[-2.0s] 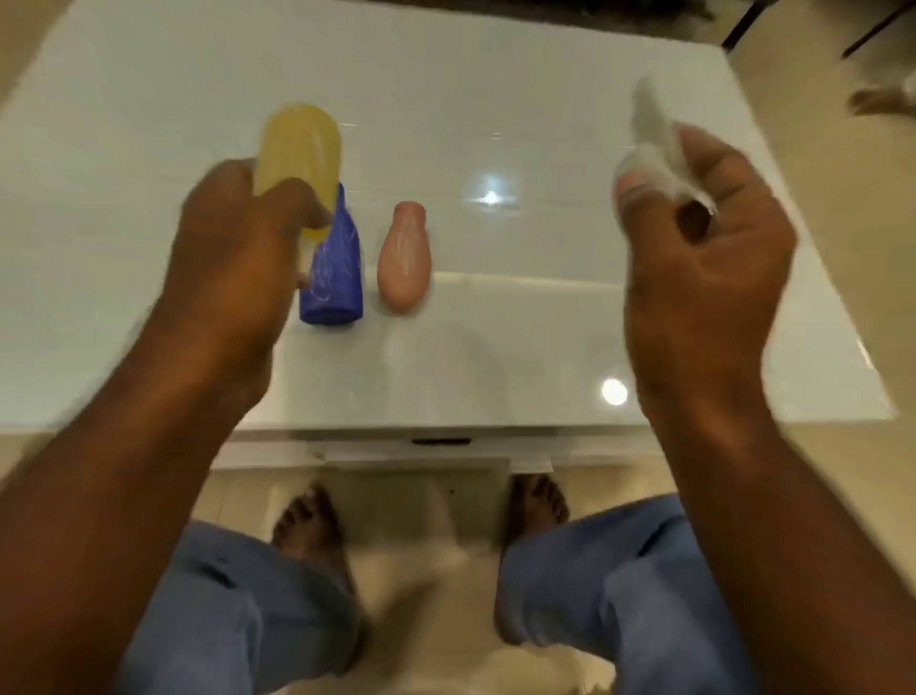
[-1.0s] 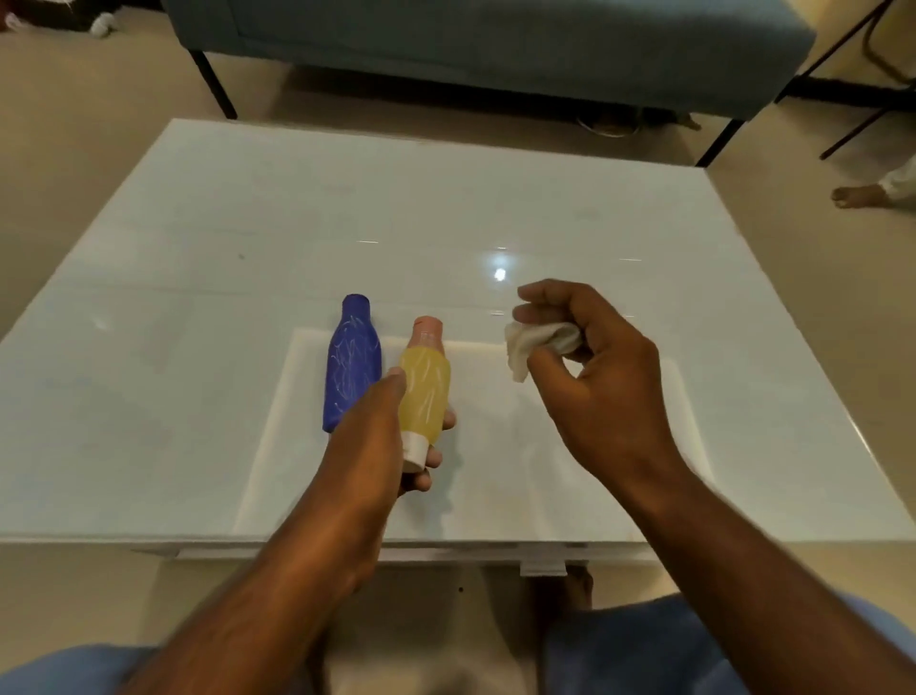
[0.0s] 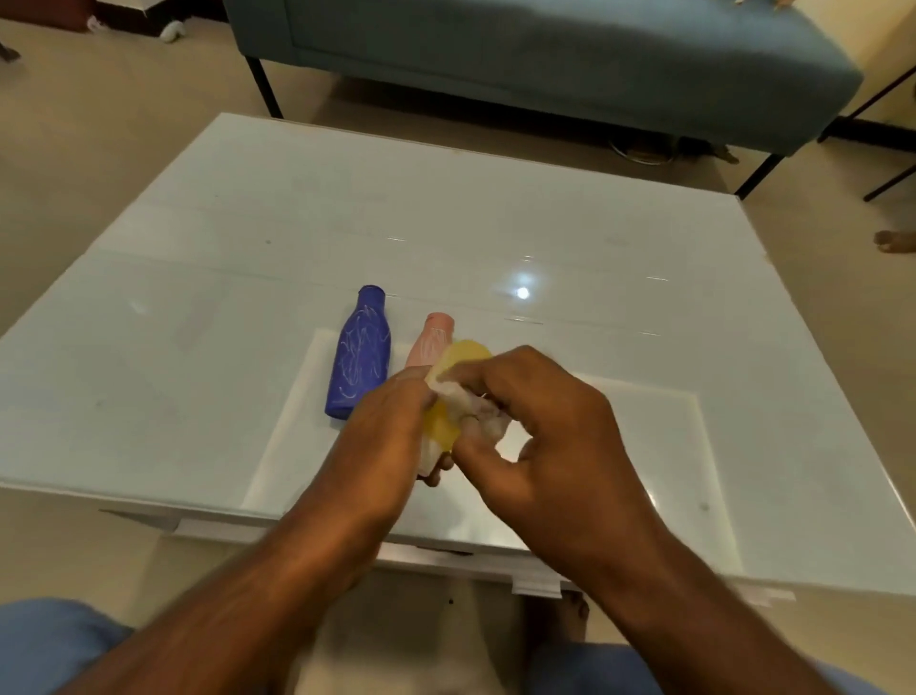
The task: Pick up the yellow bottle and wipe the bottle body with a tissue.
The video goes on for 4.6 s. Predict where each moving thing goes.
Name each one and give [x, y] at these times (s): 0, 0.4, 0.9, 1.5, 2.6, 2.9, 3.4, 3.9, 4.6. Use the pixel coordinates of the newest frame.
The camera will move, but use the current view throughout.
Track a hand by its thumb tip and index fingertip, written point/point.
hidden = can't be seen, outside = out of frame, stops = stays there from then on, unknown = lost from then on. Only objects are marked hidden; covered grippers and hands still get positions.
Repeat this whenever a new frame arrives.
yellow bottle with white cap: [448, 401] [427, 426] [425, 421] [436, 376] [454, 416] [443, 405] [426, 386] [403, 366] [405, 391]
white tissue: [472, 406] [446, 397] [449, 363] [475, 352] [427, 362] [422, 359] [474, 350] [420, 368] [428, 349]
left hand: [444, 370]/[462, 402] [424, 389]/[451, 417] [426, 381]/[450, 409] [408, 366]/[430, 395] [383, 335]/[447, 400] [377, 330]/[450, 369] [363, 313]/[437, 365] [380, 321]/[427, 350] [387, 328]/[447, 363]
right hand: [453, 421]/[446, 378] [450, 414]/[436, 396] [430, 407]/[437, 380] [459, 368]/[466, 347] [429, 402]/[417, 394] [419, 419]/[404, 399] [469, 363]/[471, 327] [429, 402]/[422, 383] [438, 380]/[435, 356]

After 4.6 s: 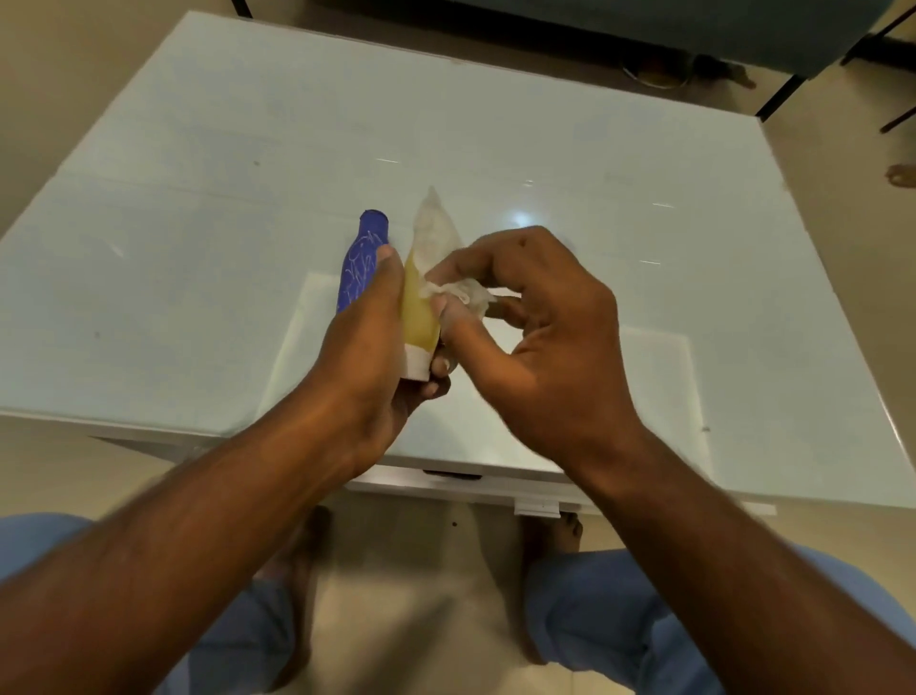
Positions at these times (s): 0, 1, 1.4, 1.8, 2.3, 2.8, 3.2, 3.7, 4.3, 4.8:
yellow bottle with white cap: [419, 312] [427, 302] [433, 308] [431, 304] [411, 291] [453, 284] [432, 279] [441, 290] [444, 276] [458, 293]
white tissue: [445, 265] [431, 316] [465, 279] [470, 283] [451, 294] [500, 267] [431, 246] [437, 244] [501, 237] [484, 242]
left hand: [400, 244]/[462, 284] [387, 234]/[466, 280] [412, 240]/[475, 294] [404, 253]/[414, 279] [391, 243]/[413, 266] [456, 265]/[456, 250] [452, 274]/[427, 277] [458, 290]/[437, 276] [468, 262]/[459, 228] [459, 261]/[463, 239]
right hand: [455, 298]/[452, 273] [452, 326]/[426, 297] [476, 293]/[454, 268] [475, 294]/[462, 267] [464, 307]/[445, 291] [499, 280]/[489, 256] [489, 285]/[473, 257] [494, 284]/[472, 248] [543, 250]/[523, 227] [512, 250]/[512, 223]

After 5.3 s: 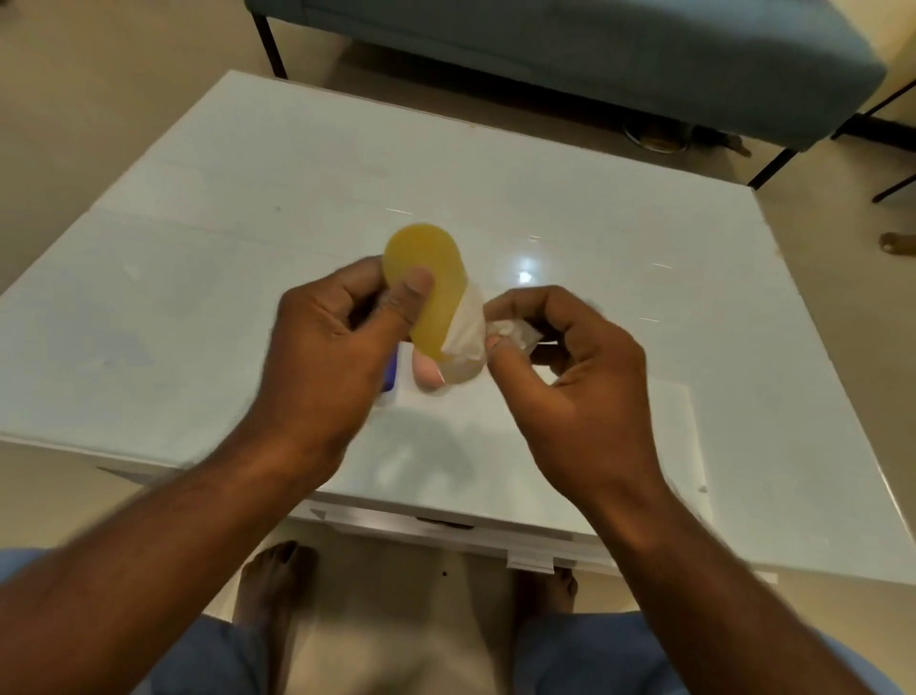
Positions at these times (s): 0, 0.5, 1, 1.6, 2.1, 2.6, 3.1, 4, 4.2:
yellow bottle with white cap: [434, 294] [433, 307] [459, 325] [433, 317] [421, 305] [446, 346] [390, 267] [436, 304] [440, 309]
white tissue: [477, 330] [480, 331] [495, 308] [466, 327] [451, 346] [474, 335] [453, 311] [515, 300] [517, 296]
left hand: [418, 272]/[432, 264] [417, 283]/[438, 280] [436, 293]/[461, 296] [413, 279]/[437, 300] [407, 274]/[434, 286] [437, 301]/[459, 313] [351, 241]/[378, 253] [436, 297]/[441, 282] [445, 307]/[443, 290]
right hand: [497, 338]/[491, 313] [504, 336]/[493, 306] [510, 316]/[516, 282] [485, 327]/[490, 305] [481, 343]/[477, 329] [495, 330]/[488, 315] [480, 332]/[477, 294] [538, 314]/[526, 280] [539, 311]/[527, 282]

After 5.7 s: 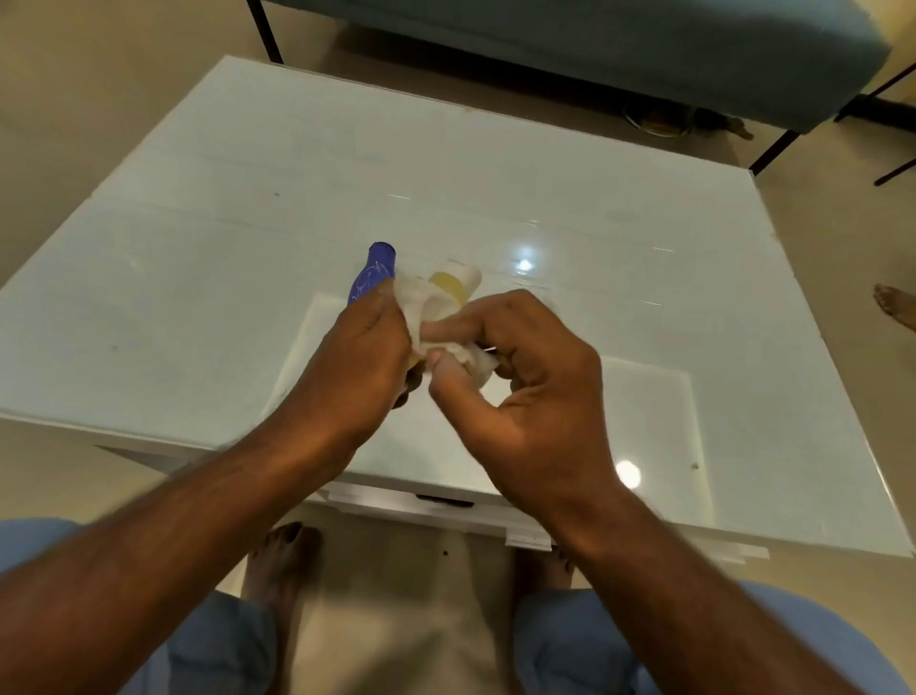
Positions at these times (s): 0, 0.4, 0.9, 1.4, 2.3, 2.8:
yellow bottle with white cap: [438, 304] [434, 337] [451, 338] [431, 316] [421, 322] [417, 317]
white tissue: [441, 332] [466, 308] [499, 290] [438, 278] [447, 290] [469, 336]
left hand: [417, 300]/[431, 334] [433, 286]/[450, 322] [449, 300]/[460, 299] [414, 281]/[433, 294] [422, 265]/[434, 259] [391, 251]/[423, 336]
right hand: [444, 356]/[443, 337] [463, 338]/[467, 328] [506, 307]/[498, 288] [411, 390]/[450, 284] [402, 399]/[450, 271] [434, 349]/[476, 346]

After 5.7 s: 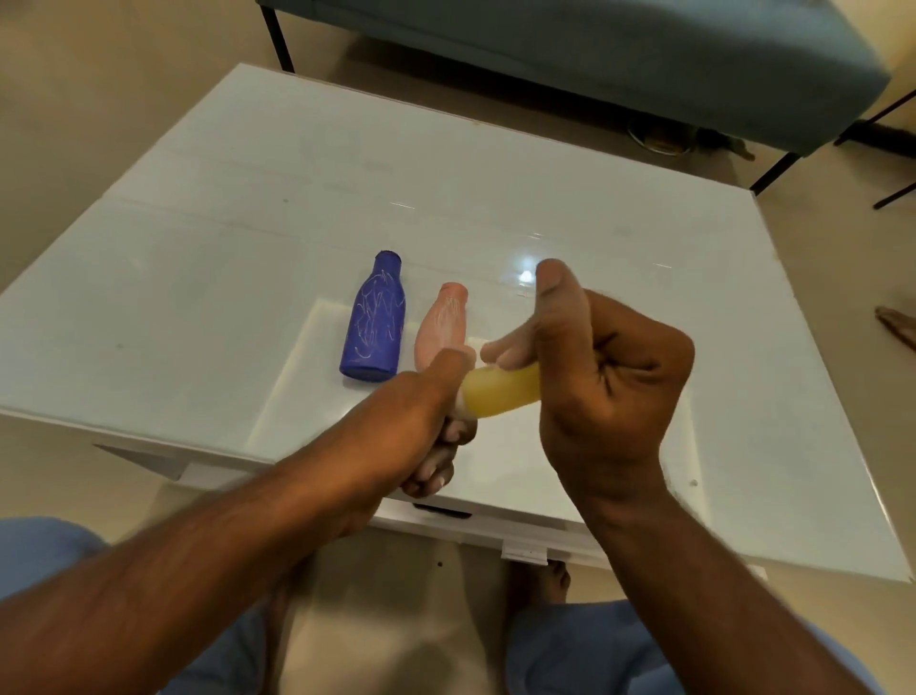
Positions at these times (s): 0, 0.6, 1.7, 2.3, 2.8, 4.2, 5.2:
yellow bottle with white cap: hidden [450, 341] [433, 367] [478, 414] [504, 386] [449, 393] [454, 382]
white tissue: hidden [479, 337] [469, 352] [458, 458] [530, 384] [496, 359] [485, 335]
right hand: [548, 287]/[504, 352] [442, 353]/[450, 312] [425, 351]/[407, 310] [489, 311]/[415, 384] [521, 323]/[458, 403] [457, 356]/[462, 323] [468, 351]/[461, 315]

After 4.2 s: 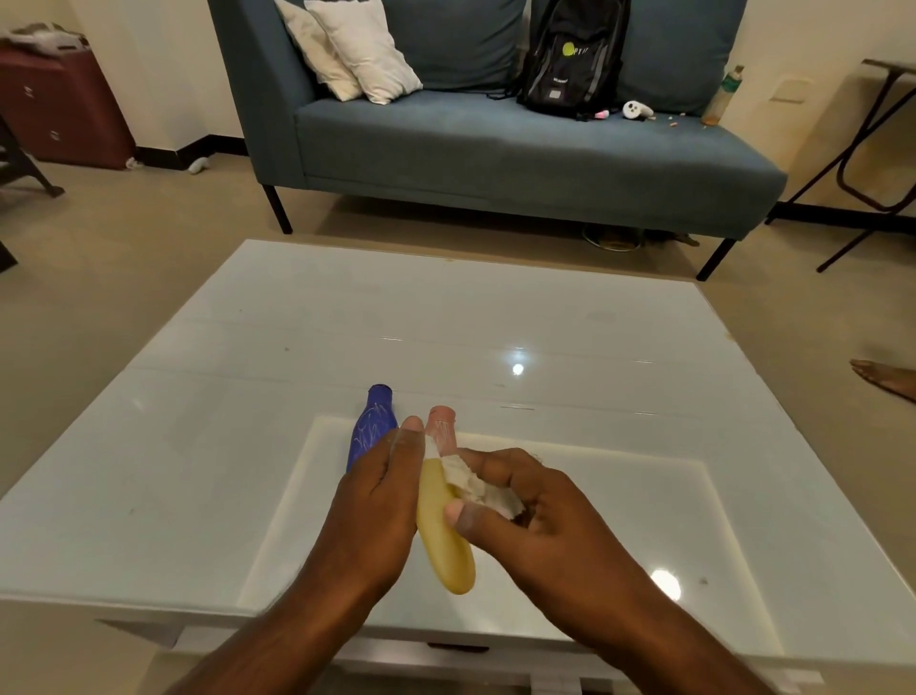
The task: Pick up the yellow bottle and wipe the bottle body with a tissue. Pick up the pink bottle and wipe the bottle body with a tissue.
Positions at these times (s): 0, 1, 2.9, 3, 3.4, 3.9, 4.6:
yellow bottle with white cap: [442, 523] [445, 513] hidden [492, 509] [385, 436] [304, 466] hidden
white tissue: [479, 487] [466, 467] hidden hidden [505, 563] [498, 543] [498, 537]
blue bottle: [372, 428] [372, 428] [372, 428] [372, 428] [372, 428] [372, 428] [408, 474]
left hand: [403, 430]/[422, 433] [412, 423]/[419, 490] unknown
right hand: [442, 492]/[446, 455] [453, 485]/[443, 451] [509, 432]/[543, 504] [511, 435]/[536, 494] [475, 520]/[495, 536] [475, 511]/[486, 518] [476, 513]/[486, 503]

